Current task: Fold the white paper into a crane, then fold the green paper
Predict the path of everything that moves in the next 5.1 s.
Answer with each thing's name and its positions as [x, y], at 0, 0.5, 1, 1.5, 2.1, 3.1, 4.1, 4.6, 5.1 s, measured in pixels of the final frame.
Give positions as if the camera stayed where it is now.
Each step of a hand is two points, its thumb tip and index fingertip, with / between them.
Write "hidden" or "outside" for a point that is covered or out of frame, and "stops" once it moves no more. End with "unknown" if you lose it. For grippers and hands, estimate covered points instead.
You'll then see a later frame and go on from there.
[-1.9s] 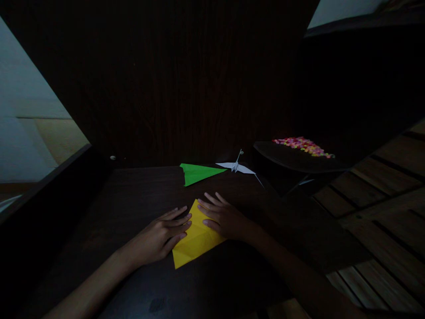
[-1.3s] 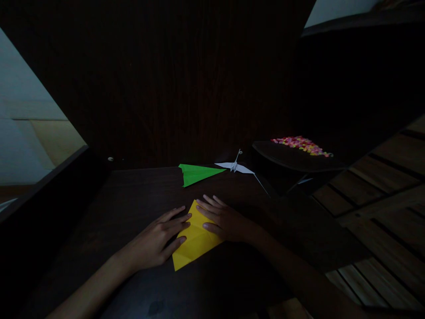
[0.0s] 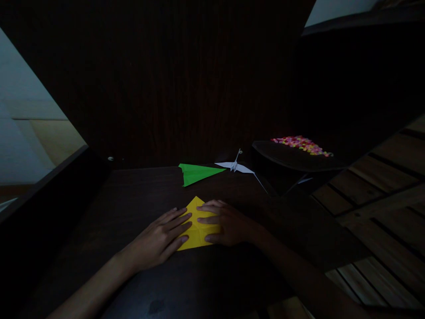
left hand: [184, 240]/[196, 224] [184, 246]/[196, 231] [181, 235]/[197, 221] [182, 229]/[194, 212] [178, 229]/[194, 211] [188, 245]/[193, 215] [185, 237]/[193, 212] [187, 247]/[202, 232] [190, 250]/[202, 224]
right hand: [206, 243]/[198, 223] [209, 255]/[197, 222] [209, 243]/[198, 223] [207, 228]/[201, 224] [205, 224]/[203, 222] [203, 228]/[201, 216] [202, 223]/[199, 211] [203, 215]/[202, 198] [201, 215]/[202, 206]

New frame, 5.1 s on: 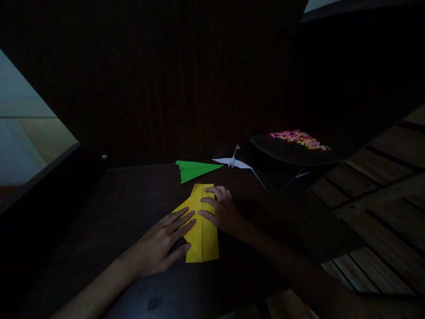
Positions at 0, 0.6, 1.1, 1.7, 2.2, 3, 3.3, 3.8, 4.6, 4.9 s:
right hand: [199, 212]/[200, 203] [200, 214]/[199, 208] [198, 224]/[200, 207] [194, 257]/[197, 205] [195, 262]/[197, 204] [199, 212]/[197, 194] [201, 206]/[197, 189] [201, 208]/[196, 194] [197, 230]/[198, 193] [202, 210]/[198, 197]

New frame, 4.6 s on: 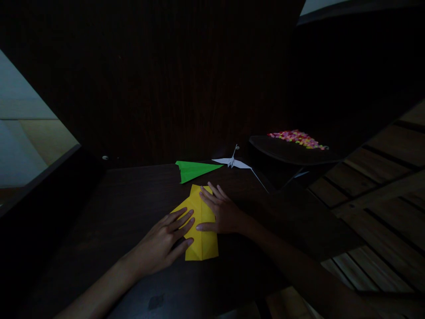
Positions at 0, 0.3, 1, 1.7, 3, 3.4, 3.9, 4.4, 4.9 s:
yellow origami paper: [199, 223] [196, 225] [195, 226] [194, 227] [195, 233] stops
left hand: [190, 243]/[199, 221] [189, 244]/[196, 218] [189, 256]/[195, 219] [186, 255]/[198, 226] [191, 251]/[200, 225] [189, 243]/[187, 205] [189, 241]/[184, 204] [189, 242]/[188, 213] [188, 241]/[187, 213]
right hand: [197, 230]/[198, 193] [202, 210]/[198, 197] [203, 207]/[200, 193] [206, 203]/[203, 196] [206, 202]/[204, 198] [207, 202]/[207, 197] [211, 200]/[212, 199] [211, 195]/[214, 194] [209, 199]/[208, 198]

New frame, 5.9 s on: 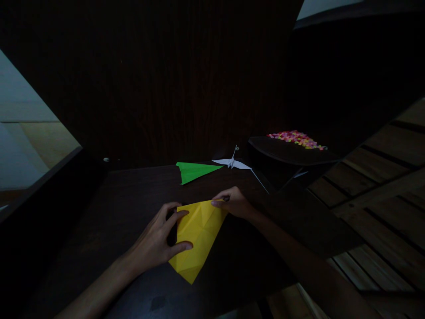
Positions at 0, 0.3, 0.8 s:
left hand: [190, 242]/[189, 214] [189, 243]/[188, 213] [185, 240]/[178, 193]

